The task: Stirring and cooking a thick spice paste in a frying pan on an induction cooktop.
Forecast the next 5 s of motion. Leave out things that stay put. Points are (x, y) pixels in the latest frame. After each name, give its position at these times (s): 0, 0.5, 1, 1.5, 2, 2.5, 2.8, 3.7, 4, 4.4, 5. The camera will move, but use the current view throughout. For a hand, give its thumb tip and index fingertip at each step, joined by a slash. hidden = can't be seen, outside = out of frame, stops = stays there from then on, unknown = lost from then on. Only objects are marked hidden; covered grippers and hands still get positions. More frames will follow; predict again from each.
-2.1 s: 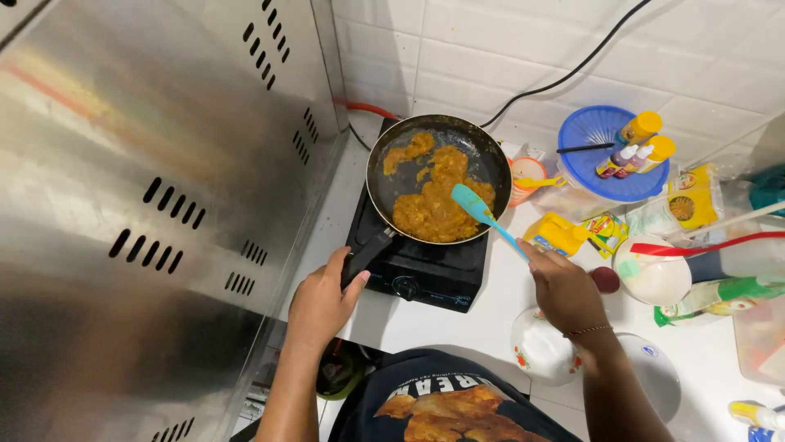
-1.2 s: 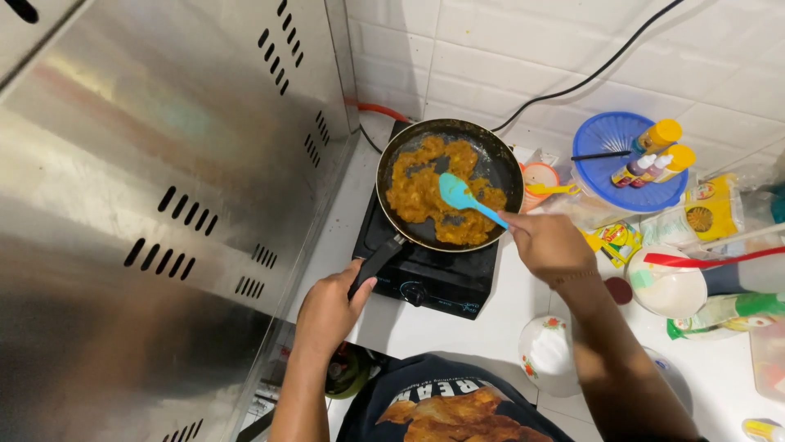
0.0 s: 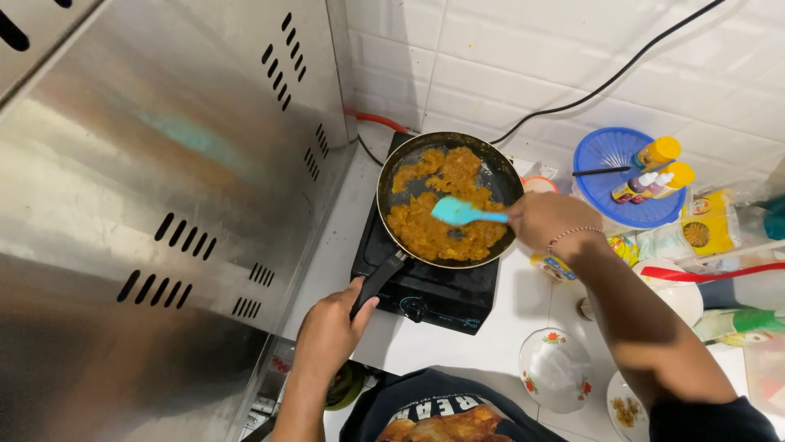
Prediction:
turquoise silicone spatula: (471, 215) (480, 182) (467, 213) (485, 191) (421, 204) (462, 176) (463, 189) (472, 201) (478, 189) (456, 188) (466, 213)
right hand: (517, 217)/(502, 224) (519, 195)/(506, 205) (501, 220)/(490, 213) (522, 194)/(520, 198) (461, 206)/(458, 210) (493, 189)/(498, 198) (490, 197)/(496, 205) (498, 223)/(482, 209) (504, 210)/(489, 201) (478, 208)/(474, 208) (506, 221)/(498, 224)

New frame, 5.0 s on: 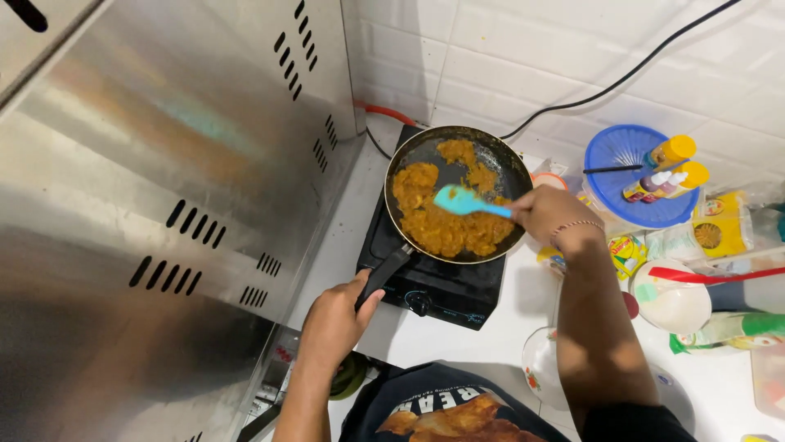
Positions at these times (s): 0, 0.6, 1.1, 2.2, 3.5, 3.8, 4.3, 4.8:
turquoise silicone spatula: (473, 205) (482, 184) (482, 234) (460, 189) (473, 234) (493, 232) (511, 165) (484, 129)
right hand: (514, 213)/(506, 217) (518, 206)/(511, 211) (521, 239)/(506, 236) (498, 226)/(488, 212) (513, 236)/(501, 230) (539, 243)/(526, 234) (561, 194)/(536, 180) (547, 133)/(516, 128)

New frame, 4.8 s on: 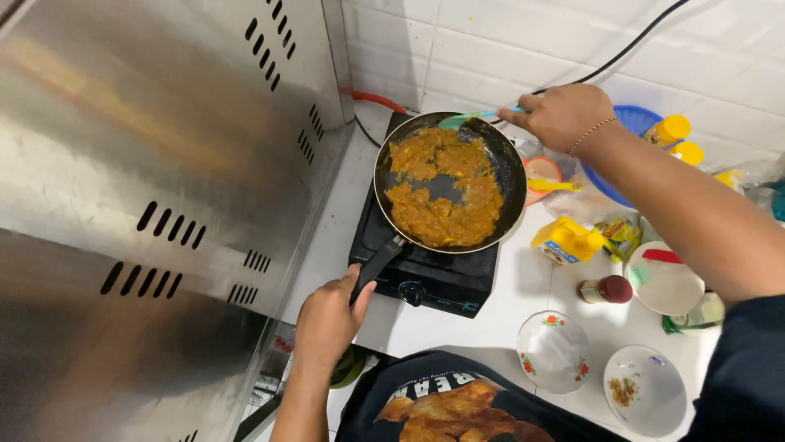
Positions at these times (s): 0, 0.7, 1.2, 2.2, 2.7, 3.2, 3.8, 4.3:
turquoise silicone spatula: (476, 117) (450, 227) (481, 169) (457, 192) (490, 176) (458, 200) (471, 166) (432, 219)
right hand: (539, 120)/(508, 116) (473, 239)/(461, 223) (520, 197)/(507, 180) (490, 208)/(476, 201) (517, 204)/(501, 189) (511, 240)/(489, 226) (507, 205)/(491, 189) (489, 251)/(457, 235)

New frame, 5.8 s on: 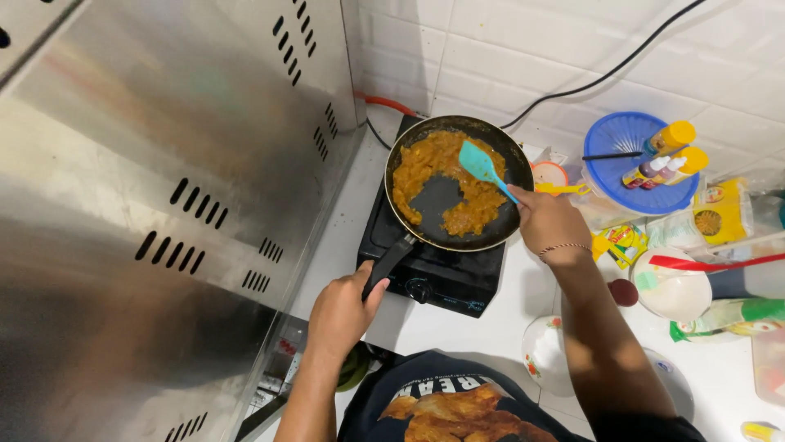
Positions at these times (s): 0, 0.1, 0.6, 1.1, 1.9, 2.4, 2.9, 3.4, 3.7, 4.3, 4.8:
turquoise silicone spatula: (492, 176) (494, 177) (479, 193) (452, 202) (473, 155) (445, 157) (475, 124) (527, 226) (460, 236) (476, 173) (452, 193)
right hand: (526, 204)/(508, 191) (522, 209)/(504, 196) (512, 209)/(489, 203) (483, 212)/(468, 209) (514, 178)/(500, 177) (475, 152)/(475, 150) (529, 114)/(495, 116) (579, 228)/(547, 232) (485, 247)/(470, 237) (513, 193)/(501, 178) (481, 203)/(482, 214)

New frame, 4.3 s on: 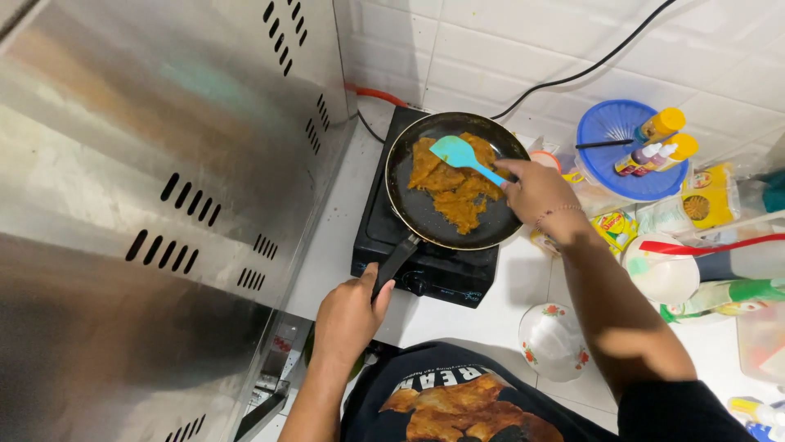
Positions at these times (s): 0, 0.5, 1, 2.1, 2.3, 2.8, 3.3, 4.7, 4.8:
turquoise silicone spatula: (472, 162) (449, 182) (483, 166) (496, 217) (523, 173) (486, 202) (512, 166) (483, 184) (478, 200)
right hand: (509, 182)/(497, 166) (478, 192)/(479, 203) (507, 190)/(505, 196) (532, 234)/(518, 229) (544, 201)/(530, 187) (516, 217)/(499, 206) (565, 194)/(547, 179) (530, 206)/(510, 191) (531, 228)/(512, 210)

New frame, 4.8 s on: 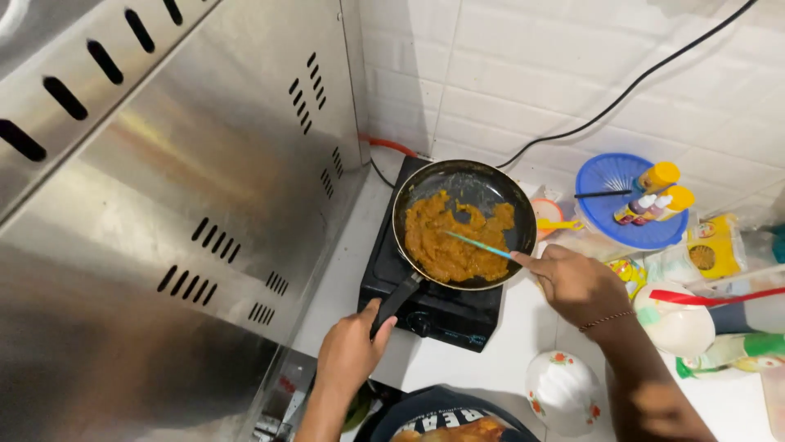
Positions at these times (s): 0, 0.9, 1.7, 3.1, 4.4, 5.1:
turquoise silicone spatula: (481, 246) (497, 201) (507, 231) (514, 259) (487, 212) (472, 177)
right hand: (532, 274)/(514, 256) (530, 227)/(513, 216) (552, 249)/(533, 243) (619, 306)/(557, 267) (520, 231)/(505, 231) (568, 211)/(493, 167)

